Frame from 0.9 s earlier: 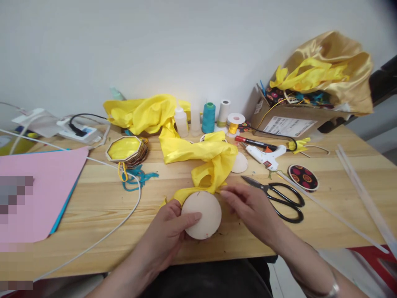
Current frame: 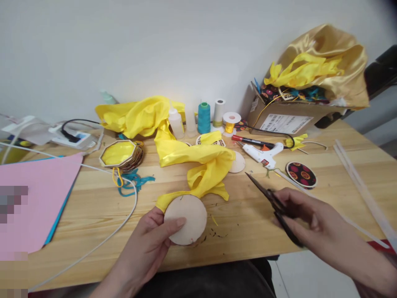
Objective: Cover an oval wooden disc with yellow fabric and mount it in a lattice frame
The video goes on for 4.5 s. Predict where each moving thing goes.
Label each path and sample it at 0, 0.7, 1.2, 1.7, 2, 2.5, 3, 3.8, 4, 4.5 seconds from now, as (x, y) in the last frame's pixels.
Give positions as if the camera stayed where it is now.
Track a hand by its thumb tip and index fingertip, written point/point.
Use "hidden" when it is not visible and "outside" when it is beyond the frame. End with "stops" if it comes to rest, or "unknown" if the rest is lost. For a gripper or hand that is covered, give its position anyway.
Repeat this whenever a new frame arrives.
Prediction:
plain oval wooden disc: (185, 219) (186, 219) (188, 224) (187, 226) (187, 227) (189, 229) (193, 233) (197, 241) (198, 242) (200, 250)
black scissors: (277, 206) (241, 227) (231, 220) (230, 219) (234, 219) (240, 217) (242, 218) (240, 220) (242, 220) (244, 225)
left hand: (190, 216)/(191, 202) (190, 217)/(193, 207) (190, 221)/(194, 214) (190, 221)/(194, 215) (188, 225)/(193, 212) (192, 228)/(197, 212) (196, 230)/(201, 215) (200, 238)/(206, 219) (200, 240)/(205, 208) (200, 250)/(208, 212)
right hand: (274, 216)/(272, 209) (241, 214)/(233, 256) (234, 212)/(225, 243) (228, 221)/(232, 241) (230, 225)/(241, 236) (232, 234)/(245, 236) (238, 250)/(254, 229) (236, 244)/(252, 231) (240, 242)/(255, 237) (246, 253)/(260, 230)

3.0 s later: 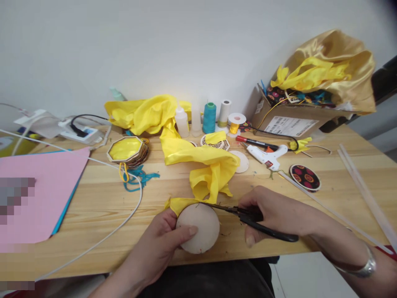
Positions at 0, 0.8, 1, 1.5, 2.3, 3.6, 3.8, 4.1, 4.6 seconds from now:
plain oval wooden disc: (198, 228) (202, 237) (203, 238) (205, 245) (206, 254) (207, 263) stops
black scissors: (247, 215) (244, 218) (247, 218) (249, 223) (246, 227) (243, 231) stops
small yellow fabric scrap: hidden hidden hidden (192, 214) (196, 219) (198, 224) stops
left hand: (201, 226)/(206, 212) (205, 233)/(210, 215) (206, 235)/(209, 206) (205, 246)/(212, 209) (204, 257)/(221, 225) (201, 265)/(230, 228) (201, 266)/(233, 230) (204, 265)/(235, 226) (205, 264)/(238, 231)
right hand: (243, 247)/(258, 228) (240, 241)/(256, 230) (244, 239)/(259, 235) (251, 250)/(264, 228) (248, 251)/(266, 235) (243, 249)/(263, 234) (246, 257)/(260, 238) (244, 264)/(259, 236) (240, 249)/(252, 238)

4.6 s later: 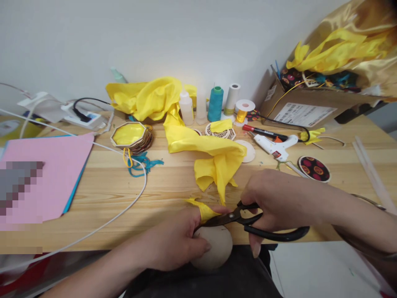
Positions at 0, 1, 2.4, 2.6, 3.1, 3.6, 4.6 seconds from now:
plain oval wooden disc: (212, 247) hidden hidden (184, 196) (197, 183) (201, 183) (211, 159)
black scissors: (247, 219) (298, 199) (267, 180) (267, 180) (274, 183) (334, 169) (338, 150)
large yellow satin fabric piece: (207, 148) (207, 148) (140, 54) (146, 83) (152, 90) stops
small yellow fabric scrap: (204, 210) (170, 129) stops
right hand: (244, 235)/(256, 225) (286, 205)/(303, 211) (140, 18)/(131, 15) (144, 47)/(147, 47) (283, 189)/(280, 181) (347, 183)/(338, 167) (216, 156)/(209, 152)

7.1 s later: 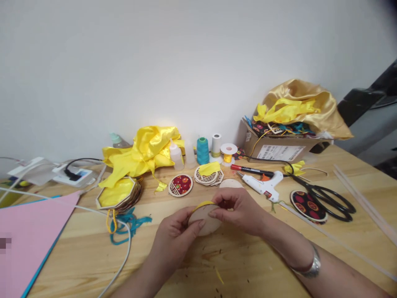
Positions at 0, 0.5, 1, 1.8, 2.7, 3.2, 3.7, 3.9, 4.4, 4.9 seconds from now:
plain oval wooden disc: (205, 220) (205, 226) (205, 229) (199, 216) (201, 218) (203, 217) (204, 216) (203, 223) (201, 228) (201, 230)
oval yellow fabric cutout: (203, 204) (199, 216) (200, 218) (188, 204) (195, 203) (192, 200) (193, 202) (194, 207) (195, 213) (194, 213)
left hand: (206, 221)/(208, 211) (206, 228)/(205, 224) (209, 229)/(208, 239) (204, 216)/(205, 208) (201, 215)/(204, 208) (190, 199)/(203, 201) (205, 216)/(203, 206) (206, 224)/(204, 201) (208, 231)/(206, 213) (209, 228)/(203, 220)
right hand: (210, 214)/(216, 214) (208, 222)/(206, 223) (207, 226)/(204, 221) (206, 209)/(211, 215) (206, 210)/(214, 219) (208, 206)/(213, 213) (209, 206)/(209, 213) (209, 213)/(210, 217) (208, 219)/(211, 223) (207, 219)/(209, 223)

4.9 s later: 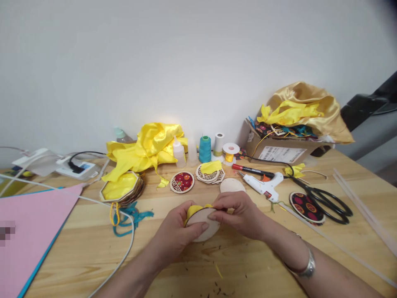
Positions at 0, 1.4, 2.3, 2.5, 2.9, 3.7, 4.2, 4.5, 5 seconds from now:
plain oval wooden disc: (203, 225) (197, 210) (203, 216) (204, 217) (206, 218) (208, 216) (211, 223) stops
oval yellow fabric cutout: (196, 209) (189, 203) (203, 219) (205, 221) (207, 221) (208, 216) (213, 222) stops
left hand: (210, 224)/(205, 216) (198, 207)/(200, 202) (189, 218)/(208, 220) (189, 220)/(210, 222) (193, 222)/(212, 224) (192, 219)/(208, 217) (199, 226)/(213, 224) stops
right hand: (209, 216)/(210, 220) (218, 192)/(211, 210) (220, 198)/(211, 180) (217, 190)/(209, 195) (211, 206)/(218, 205) (213, 201)/(217, 204) (213, 199)/(218, 207) (212, 200)/(218, 208) (215, 195)/(224, 209)

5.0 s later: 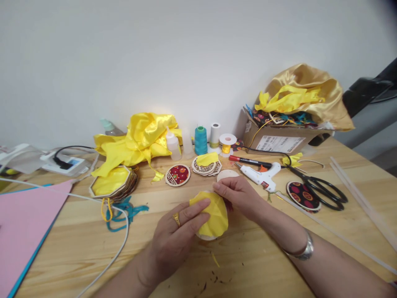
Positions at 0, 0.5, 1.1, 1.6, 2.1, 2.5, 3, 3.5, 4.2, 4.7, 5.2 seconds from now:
plain oval wooden disc: (208, 217) (209, 218) (211, 226) (208, 220) (200, 211) (201, 212) (204, 200) (204, 205) (201, 215) (201, 211) (205, 203)
oval yellow fabric cutout: (209, 214) (211, 215) (214, 224) (210, 215) (202, 208) (203, 209) (201, 195) (203, 192) (204, 196) (204, 192) (206, 186)
left hand: (192, 220)/(208, 217) (194, 221)/(209, 217) (199, 228)/(212, 223) (195, 218)/(207, 217) (192, 210)/(199, 204) (191, 212)/(201, 204) (193, 205)/(194, 201) (195, 202)/(190, 200) (204, 244)/(217, 204) (203, 228)/(213, 202) (189, 192)/(198, 197)
right hand: (210, 187)/(220, 201) (208, 192)/(216, 202) (207, 197)/(210, 201) (217, 183)/(213, 187) (214, 205)/(194, 194) (212, 203)/(198, 204) (210, 201)/(200, 201) (209, 205)/(202, 206) (209, 217)/(202, 212) (207, 213)/(200, 208) (209, 204)/(200, 196)

